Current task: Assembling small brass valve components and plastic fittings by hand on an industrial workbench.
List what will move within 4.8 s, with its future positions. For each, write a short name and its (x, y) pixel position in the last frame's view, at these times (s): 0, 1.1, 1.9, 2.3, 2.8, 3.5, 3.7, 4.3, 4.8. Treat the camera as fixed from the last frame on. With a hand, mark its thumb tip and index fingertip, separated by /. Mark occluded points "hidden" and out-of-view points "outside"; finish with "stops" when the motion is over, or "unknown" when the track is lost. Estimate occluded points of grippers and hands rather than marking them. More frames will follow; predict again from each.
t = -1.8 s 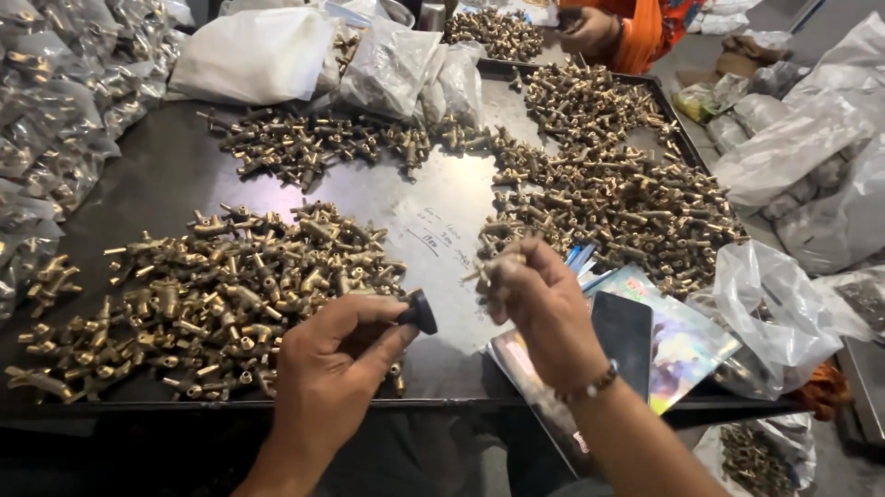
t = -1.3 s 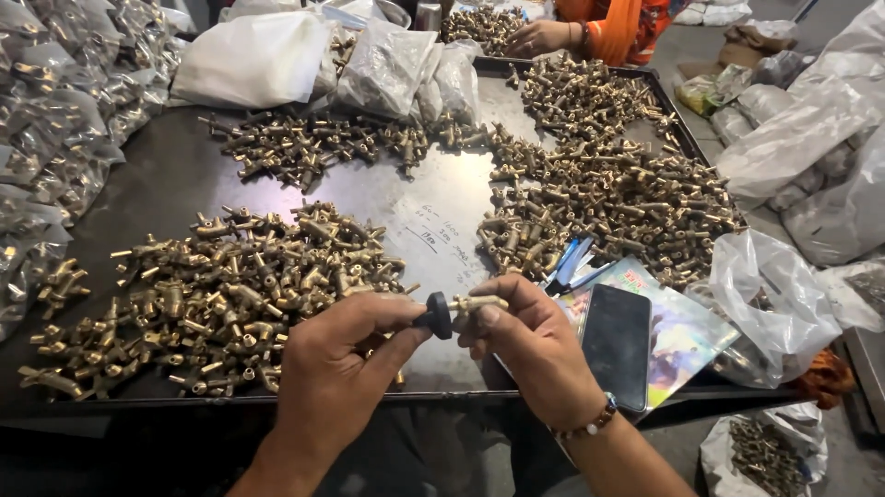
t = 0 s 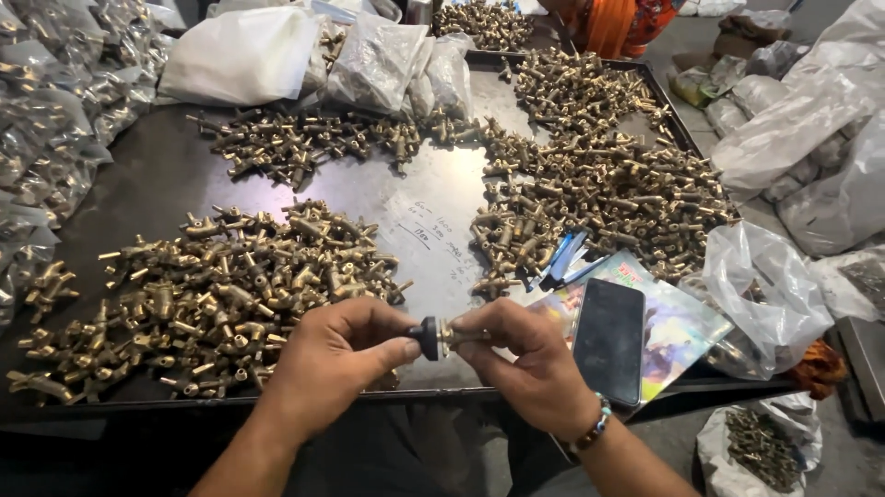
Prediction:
black plastic knob: (426, 338) (439, 342) (378, 328) (409, 331) (436, 311) (422, 318) (410, 319) (376, 284) (336, 280)
brass valve: hidden hidden (483, 279) (501, 265) (469, 306) (449, 317) (439, 313) (407, 265) hidden
left hand: (411, 348)/(414, 339) (419, 358)/(416, 342) (367, 344)/(359, 327) (399, 351)/(392, 331) (423, 330)/(418, 302) (407, 334)/(405, 313) (390, 321)/(393, 315) (360, 305)/(349, 283) (330, 301)/(312, 281)
right hand: (467, 349)/(464, 329) (473, 335)/(460, 334) (484, 286)/(486, 272) (482, 283)/(499, 265) (486, 304)/(473, 311) (454, 321)/(438, 315) (442, 319)/(430, 305) (414, 250)/(419, 286) (499, 237)/(495, 221)

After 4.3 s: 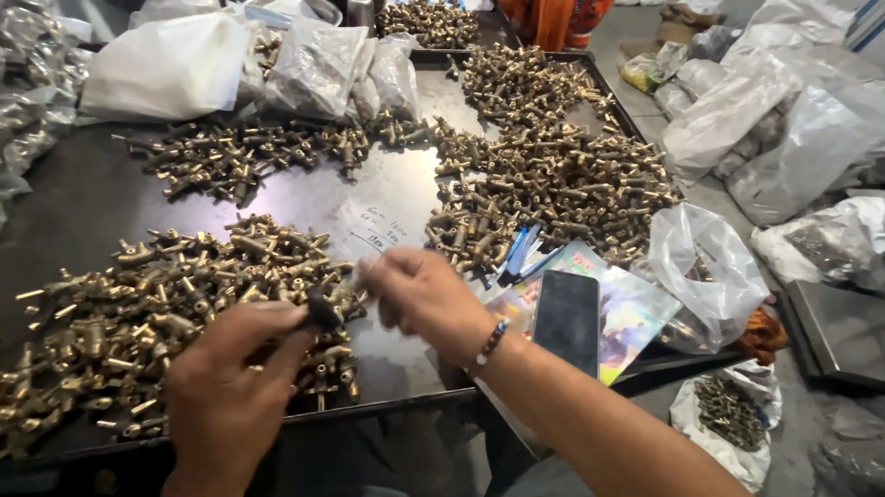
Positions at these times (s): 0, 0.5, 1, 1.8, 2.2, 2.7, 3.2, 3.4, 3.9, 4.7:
black plastic knob: (321, 311) (277, 309) (363, 329) (374, 314) (384, 319) (383, 344) (366, 335) (242, 296) (332, 331) (401, 338)
brass valve: hidden hidden (439, 286) (416, 296) (417, 313) (410, 338) (419, 322) (357, 260) hidden hidden
brass valve: hidden hidden hidden hidden hidden hidden hidden hidden (435, 247) (428, 334)
left hand: (305, 334)/(290, 313) (273, 333)/(250, 314) (354, 351)/(339, 333) (364, 336)/(351, 315) (370, 337)/(364, 314) (361, 346)/(367, 340) (355, 359)/(348, 337) (244, 324)/(222, 307) (317, 347)/(304, 329) (381, 352)/(379, 328)
right hand: (360, 270)/(370, 306) (451, 245)/(446, 229) (447, 285)/(449, 267) (428, 293)/(415, 273) (438, 309)/(419, 307) (419, 347)/(405, 330) (428, 311)/(432, 344) (409, 292)/(389, 260) (452, 262)/(450, 247) (430, 348)/(420, 332)

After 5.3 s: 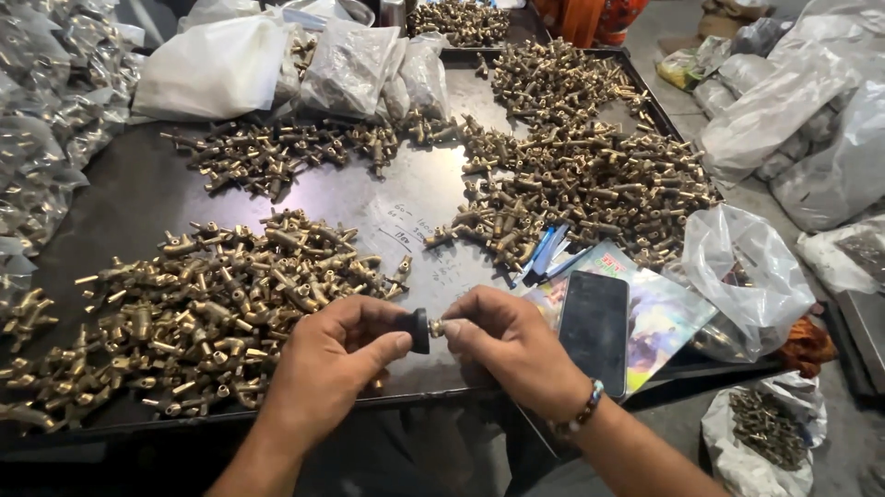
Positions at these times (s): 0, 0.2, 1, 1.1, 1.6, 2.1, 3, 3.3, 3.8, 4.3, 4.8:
black plastic knob: (418, 331) (426, 330) (285, 296) (270, 288) (345, 306) (376, 297) (387, 343) (397, 331) (300, 277) (360, 298) (396, 307)
brass valve: (441, 327) (452, 327) (391, 270) (337, 266) hidden hidden hidden hidden hidden hidden hidden
brass valve: (441, 237) (441, 237) (441, 237) (441, 237) (425, 240) (418, 274) (420, 338) (422, 329) (351, 294) hidden hidden
brass valve: hidden hidden hidden hidden hidden hidden hidden hidden hidden (446, 227) (438, 300)
left hand: (401, 339)/(406, 324) (409, 344)/(405, 322) (275, 317)/(270, 303) (258, 306)/(250, 289) (329, 320)/(323, 303) (364, 314)/(360, 305) (368, 340)/(379, 333) (383, 347)/(385, 325) (288, 303)/(273, 282) (348, 317)/(342, 297) (382, 325)/(380, 303)
right hand: (452, 330)/(447, 330) (454, 316)/(458, 333) (392, 274)/(394, 289) (367, 263)/(352, 256) (434, 242)/(437, 234) (434, 272)/(423, 271) (420, 352)/(416, 333) (427, 325)/(421, 328) (411, 279)/(413, 232) (441, 242)/(448, 240) (452, 301)/(440, 292)

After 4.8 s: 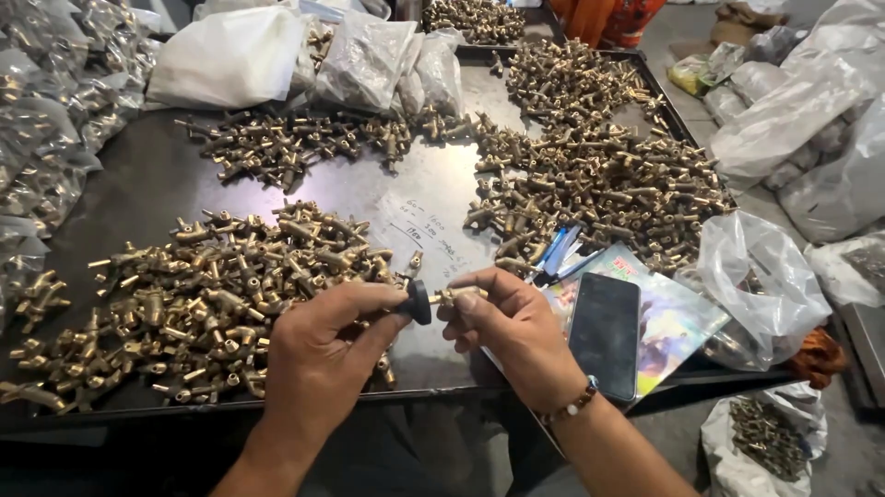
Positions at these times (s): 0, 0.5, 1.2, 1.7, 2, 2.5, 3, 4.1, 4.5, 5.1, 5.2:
black plastic knob: (416, 302) (416, 336) (411, 321) (330, 289) (378, 304) (426, 301) (428, 327) (366, 301) (422, 298) (436, 312) (433, 314)
brass valve: (455, 297) (449, 334) (450, 312) hidden hidden hidden hidden hidden hidden hidden hidden
brass valve: (513, 265) (513, 265) (513, 265) (507, 257) (493, 275) (455, 298) (448, 322) hidden hidden hidden hidden
brass valve: hidden hidden hidden hidden hidden hidden hidden (496, 242) (481, 266) (462, 309) (459, 308)
left hand: (402, 319)/(400, 298) (399, 339)/(402, 325) (399, 341)/(400, 319) (322, 309)/(310, 293) (363, 318)/(354, 297) (413, 315)/(407, 295) (408, 328)/(410, 311) (352, 318)/(344, 298) (408, 313)/(402, 294) (419, 327)/(421, 305) (418, 329)/(417, 307)
right hand: (469, 298)/(457, 289) (454, 346)/(450, 329) (462, 313)/(454, 318) (505, 268)/(518, 256) (492, 285)/(500, 268) (475, 279)/(472, 302) (463, 313)/(453, 315) (514, 244)/(500, 239) (485, 253)/(490, 245) (482, 288)/(474, 312) (480, 288)/(472, 312)

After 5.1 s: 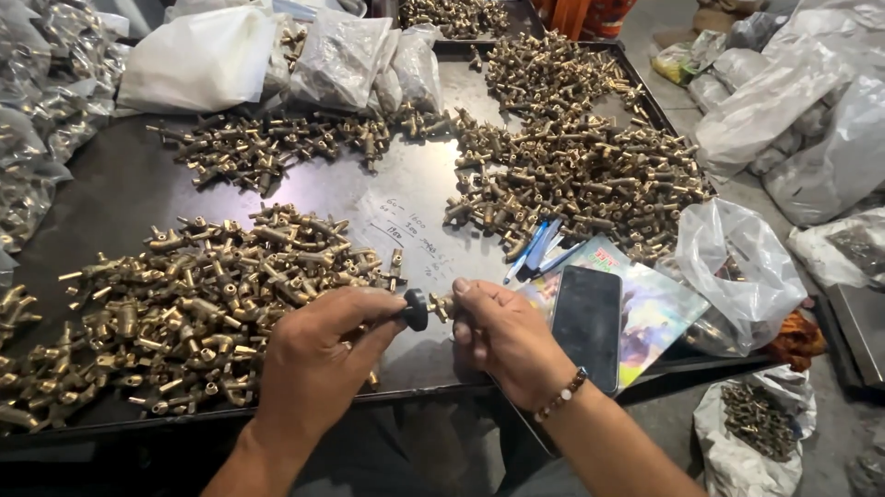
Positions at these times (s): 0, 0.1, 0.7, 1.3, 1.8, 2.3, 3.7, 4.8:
black plastic knob: (413, 309) (411, 312) (410, 322) (393, 325) (289, 288) (367, 303) (375, 309) (321, 289)
brass valve: (442, 305) (440, 305) (430, 319) (417, 320) hidden hidden hidden hidden
brass valve: hidden hidden hidden hidden hidden (442, 238) (413, 290) hidden
left hand: (397, 325)/(398, 303) (396, 327)/(394, 305) (400, 340)/(394, 316) (376, 346)/(373, 321) (277, 303)/(257, 282) (352, 318)/(342, 296) (354, 314)/(362, 310) (308, 307)/(294, 284)
right hand: (462, 284)/(455, 308) (460, 284)/(453, 309) (440, 301)/(435, 318) (424, 303)/(426, 337) (445, 216)/(438, 191) (435, 250)/(451, 235) (410, 302)/(404, 288) (452, 212)/(461, 207)

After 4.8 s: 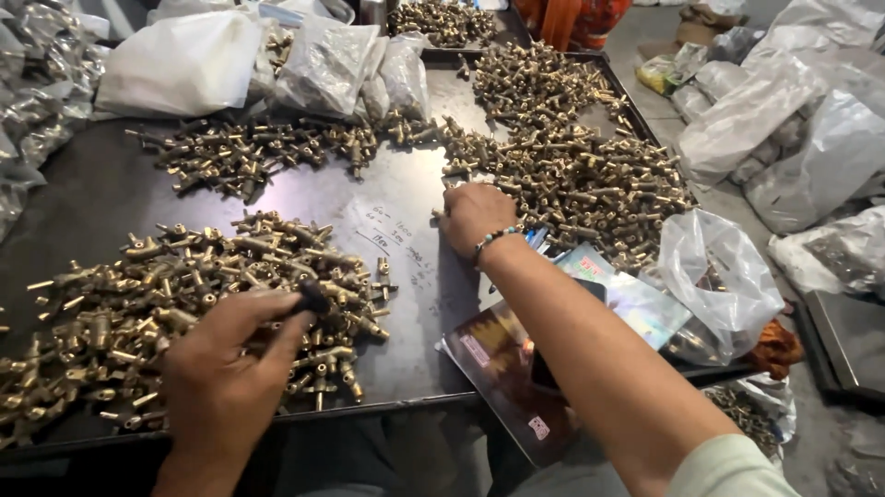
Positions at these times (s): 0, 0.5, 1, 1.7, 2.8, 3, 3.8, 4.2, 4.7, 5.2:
black plastic knob: (312, 297) (327, 270) (339, 305) (271, 286) (366, 301) (383, 294) (375, 322) (394, 324) (287, 294) (325, 321)
brass valve: (442, 215) (364, 256) (373, 292) (400, 253) hidden hidden hidden hidden hidden hidden
brass valve: hidden hidden hidden hidden (413, 259) (413, 298) (405, 317) (420, 319) (344, 301) hidden
left hand: (299, 314)/(285, 291) (315, 291)/(306, 269) (317, 316)/(316, 305) (278, 312)/(263, 294) (350, 321)/(342, 297) (366, 313)/(362, 287) (354, 323)/(363, 319) (377, 347)/(375, 320) (278, 313)/(268, 293) (316, 344)/(302, 324)
right hand: (446, 217)/(455, 213) (380, 249)/(371, 247) (374, 306)/(366, 290) (402, 251)/(396, 261) (425, 272)/(424, 260) (430, 308)/(419, 300) (422, 330)/(407, 310) (431, 306)/(420, 317) (375, 325)/(365, 265) (474, 236)/(476, 231)

